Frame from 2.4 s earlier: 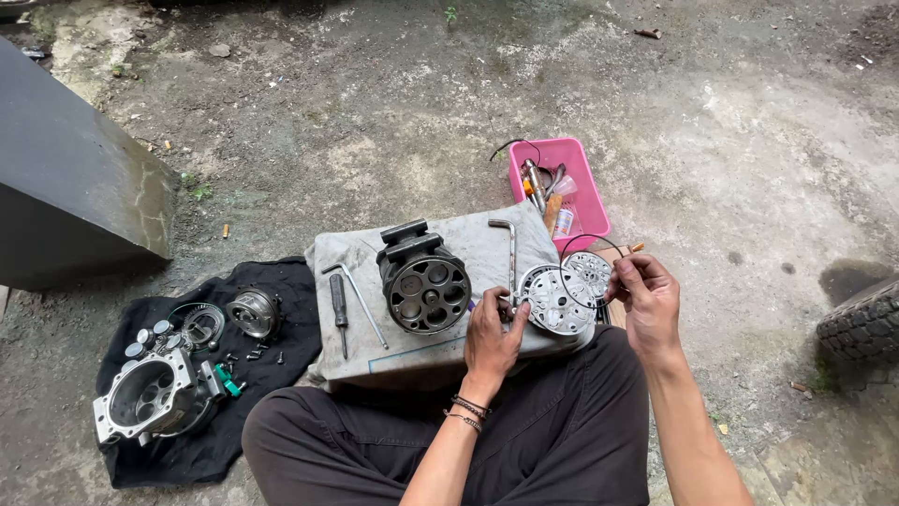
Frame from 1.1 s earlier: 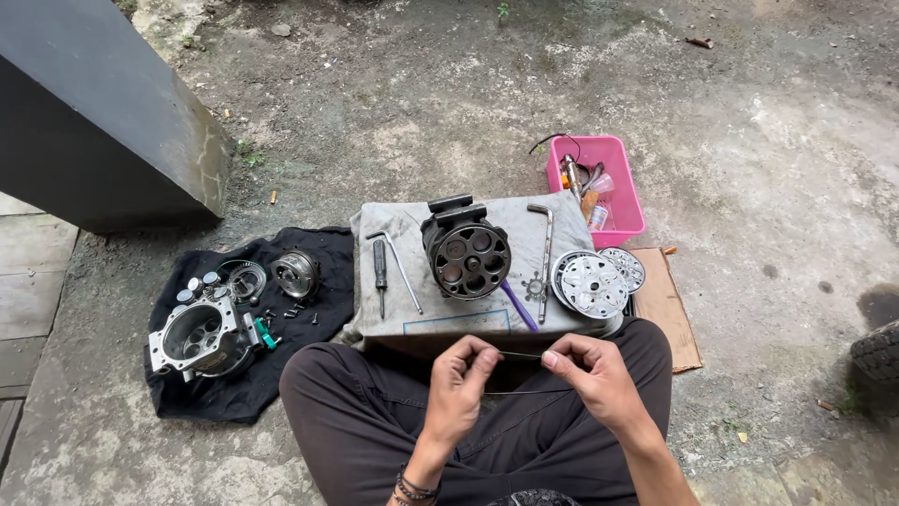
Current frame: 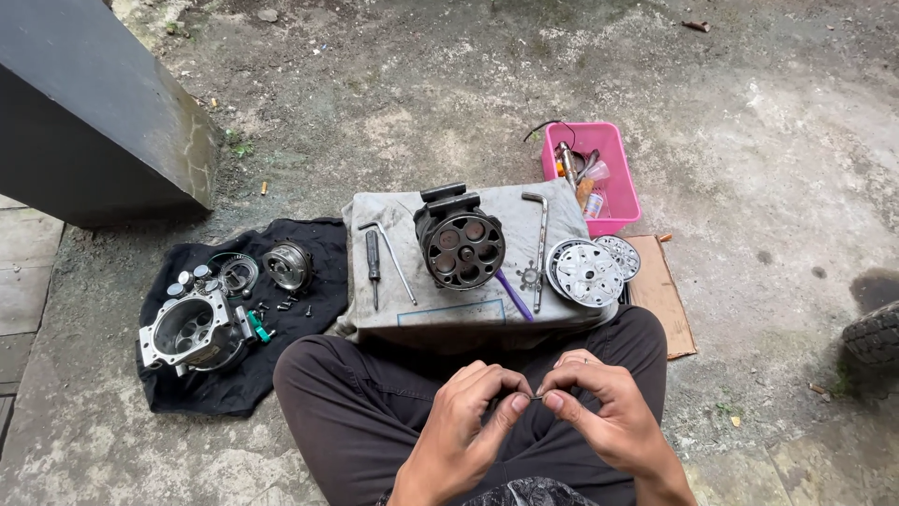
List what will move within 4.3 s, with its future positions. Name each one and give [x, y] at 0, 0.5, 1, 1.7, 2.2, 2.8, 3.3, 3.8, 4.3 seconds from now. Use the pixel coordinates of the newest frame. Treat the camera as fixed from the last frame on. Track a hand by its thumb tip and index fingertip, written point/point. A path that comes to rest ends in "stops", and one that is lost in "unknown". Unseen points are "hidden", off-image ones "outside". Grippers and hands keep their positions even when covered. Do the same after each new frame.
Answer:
thin black rubber O-ring: [535, 398] [532, 386] [521, 385] [521, 379] [512, 383] [496, 353] [478, 328] [477, 306] [467, 267]
left hand: [525, 403]/[525, 401] [525, 396]/[525, 391] [513, 397]/[510, 392] [504, 394]/[511, 386] [480, 392]/[491, 394] [480, 356]/[483, 355] [452, 328]/[460, 318] [447, 305]/[451, 296] [439, 263]/[443, 254]
right hand: [547, 403]/[543, 398] [541, 395]/[539, 392] [533, 392]/[530, 391] [541, 384]/[530, 356] [535, 380]/[539, 379] [513, 358]/[510, 348] [511, 314]/[508, 309] [509, 296]/[504, 291] [493, 243]/[494, 237]

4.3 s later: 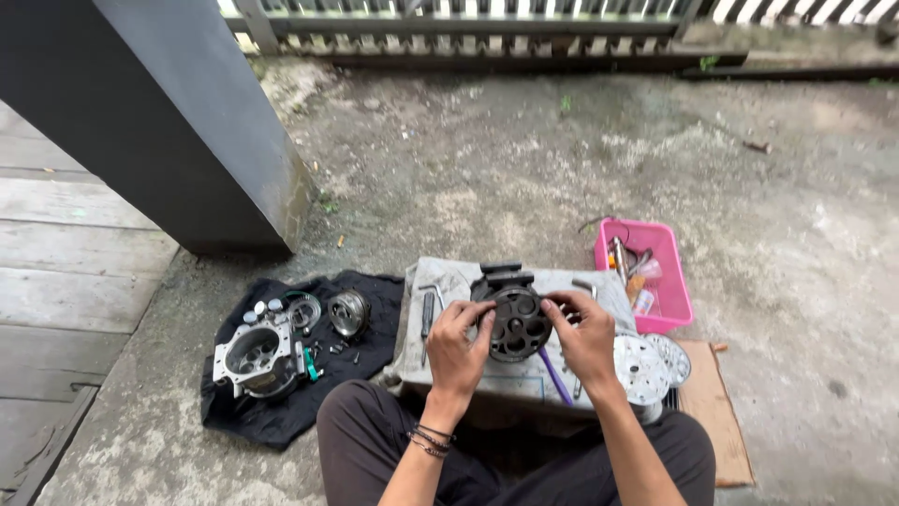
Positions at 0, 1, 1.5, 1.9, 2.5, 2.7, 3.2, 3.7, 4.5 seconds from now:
thin black rubber O-ring: [517, 323] [518, 306] [517, 311] [518, 306] [519, 303] hidden hidden hidden hidden
dark metal compressor cylinder block: [513, 318] [513, 318] [513, 318] [513, 318] [513, 318] [519, 301] stops
left hand: [491, 315]/[497, 307] [495, 298]/[495, 287] [489, 297]/[493, 285] [497, 292]/[503, 281] [498, 290]/[500, 279] [469, 300]/[482, 282] [493, 324]/[483, 300] [491, 314]/[486, 293] [505, 336]/[480, 296]
right hand: [544, 304]/[546, 298] [541, 287]/[542, 278] [537, 290]/[539, 280] [536, 285]/[540, 277] [537, 282]/[542, 275] [555, 281]/[551, 271] [555, 308]/[552, 301] [552, 317]/[551, 311] [529, 337]/[547, 314]

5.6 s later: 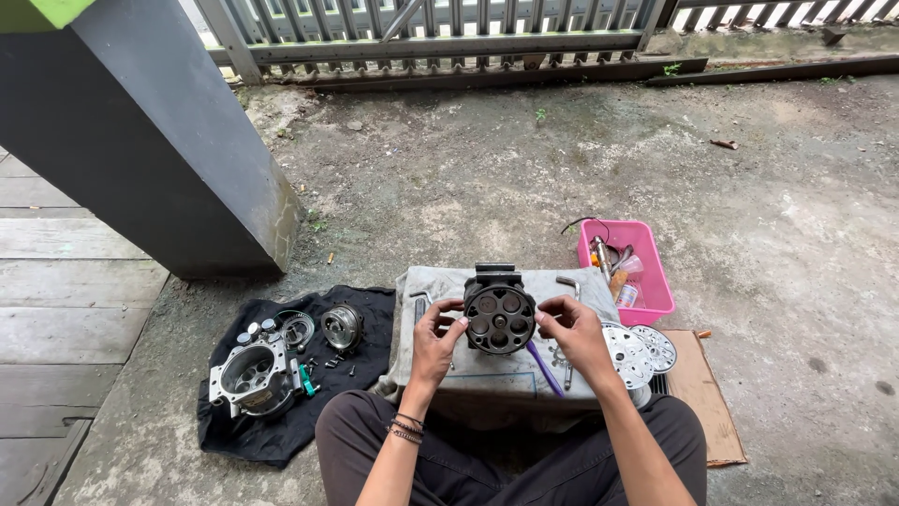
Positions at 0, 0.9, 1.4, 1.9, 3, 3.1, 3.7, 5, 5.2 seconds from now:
left hand: [469, 320]/[465, 302] [490, 293]/[490, 287] [498, 295]/[493, 288] [485, 299]/[489, 284] [473, 327]/[478, 289] [473, 329]/[477, 290] [476, 340]/[474, 289] [498, 357]/[477, 290] [500, 358]/[476, 290]
right hand: [536, 318]/[540, 309] [521, 300]/[522, 294] [509, 296]/[523, 300] [516, 297]/[523, 296] [526, 316]/[526, 292] [528, 316]/[527, 291] [532, 320]/[530, 290] [517, 347]/[532, 291] [517, 347]/[532, 292]

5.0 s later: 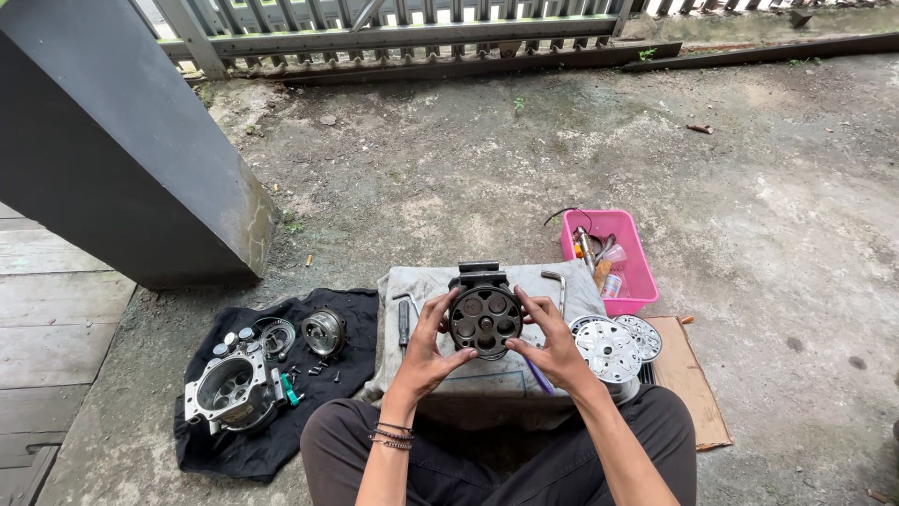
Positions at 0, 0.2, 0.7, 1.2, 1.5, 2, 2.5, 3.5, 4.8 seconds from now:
left hand: [484, 355]/[460, 288] [486, 356]/[459, 288] [490, 357]/[460, 287] [490, 355]/[459, 286] [491, 353]/[457, 286] [487, 354]/[459, 285] [461, 343]/[457, 292] [452, 318]/[457, 294] [454, 317]/[456, 294]
right hand: [503, 343]/[516, 286] [503, 343]/[516, 287] [502, 344]/[516, 287] [501, 343]/[515, 287] [500, 346]/[517, 288] [494, 351]/[515, 287] [503, 342]/[512, 289] [514, 315]/[514, 290] [516, 314]/[516, 294]

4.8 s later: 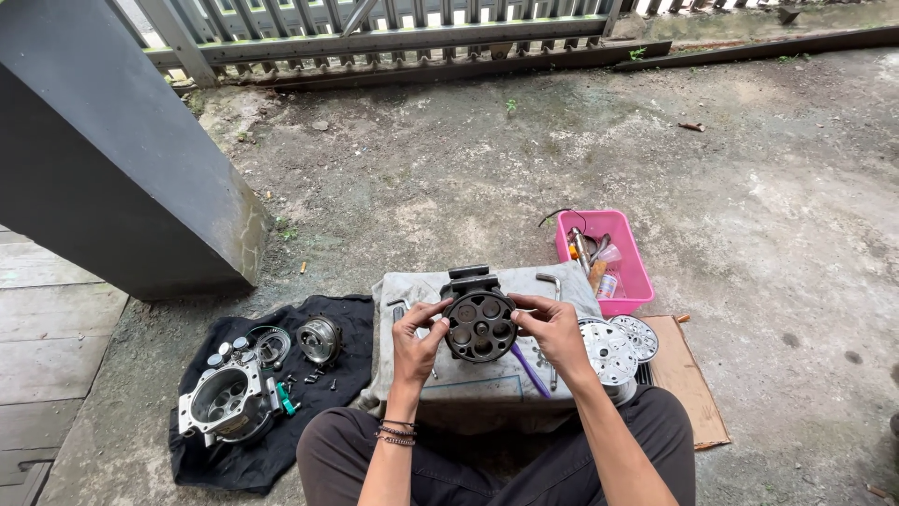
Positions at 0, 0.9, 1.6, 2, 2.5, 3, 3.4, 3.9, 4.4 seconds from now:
left hand: [449, 321]/[451, 298] [450, 321]/[454, 299] [453, 313]/[455, 300] [456, 312]/[455, 301] [452, 318]/[452, 301] [446, 339]/[442, 313] [447, 344]/[441, 317] [449, 345]/[443, 318] [472, 404]/[470, 398]
right hand: [512, 317]/[511, 297] [512, 315]/[512, 298] [512, 315]/[512, 301] [509, 313]/[511, 299] [509, 315]/[511, 300] [515, 328]/[516, 314] [519, 332]/[519, 318] [518, 332]/[517, 319] [612, 368]/[618, 375]

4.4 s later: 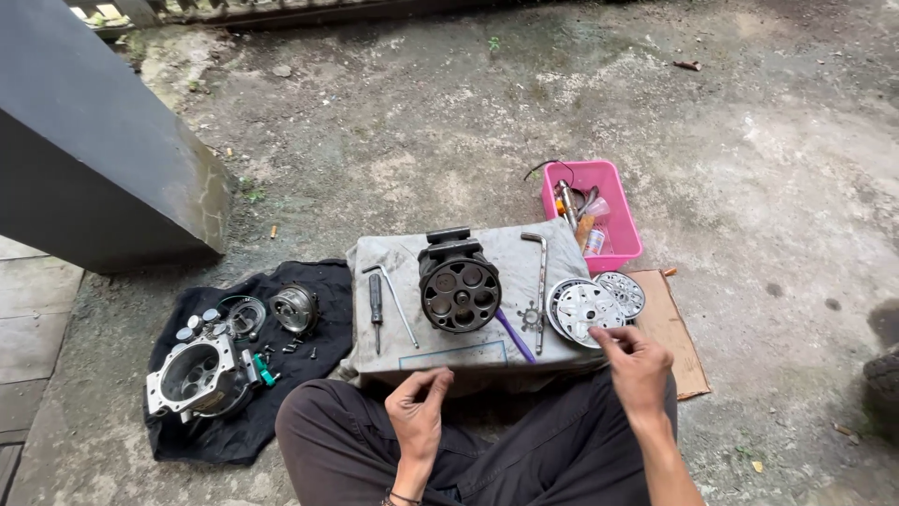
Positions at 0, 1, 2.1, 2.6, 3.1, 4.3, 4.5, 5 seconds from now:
left hand: [450, 375]/[449, 368] [517, 392]/[521, 383] [500, 398]/[505, 390] [503, 401]/[506, 394] [500, 403]/[505, 396] stops
right hand: [594, 331]/[600, 337] [608, 301]/[649, 296] [621, 323]/[651, 309] [624, 318]/[653, 308] [631, 314]/[654, 307] [639, 306]/[656, 313] stops

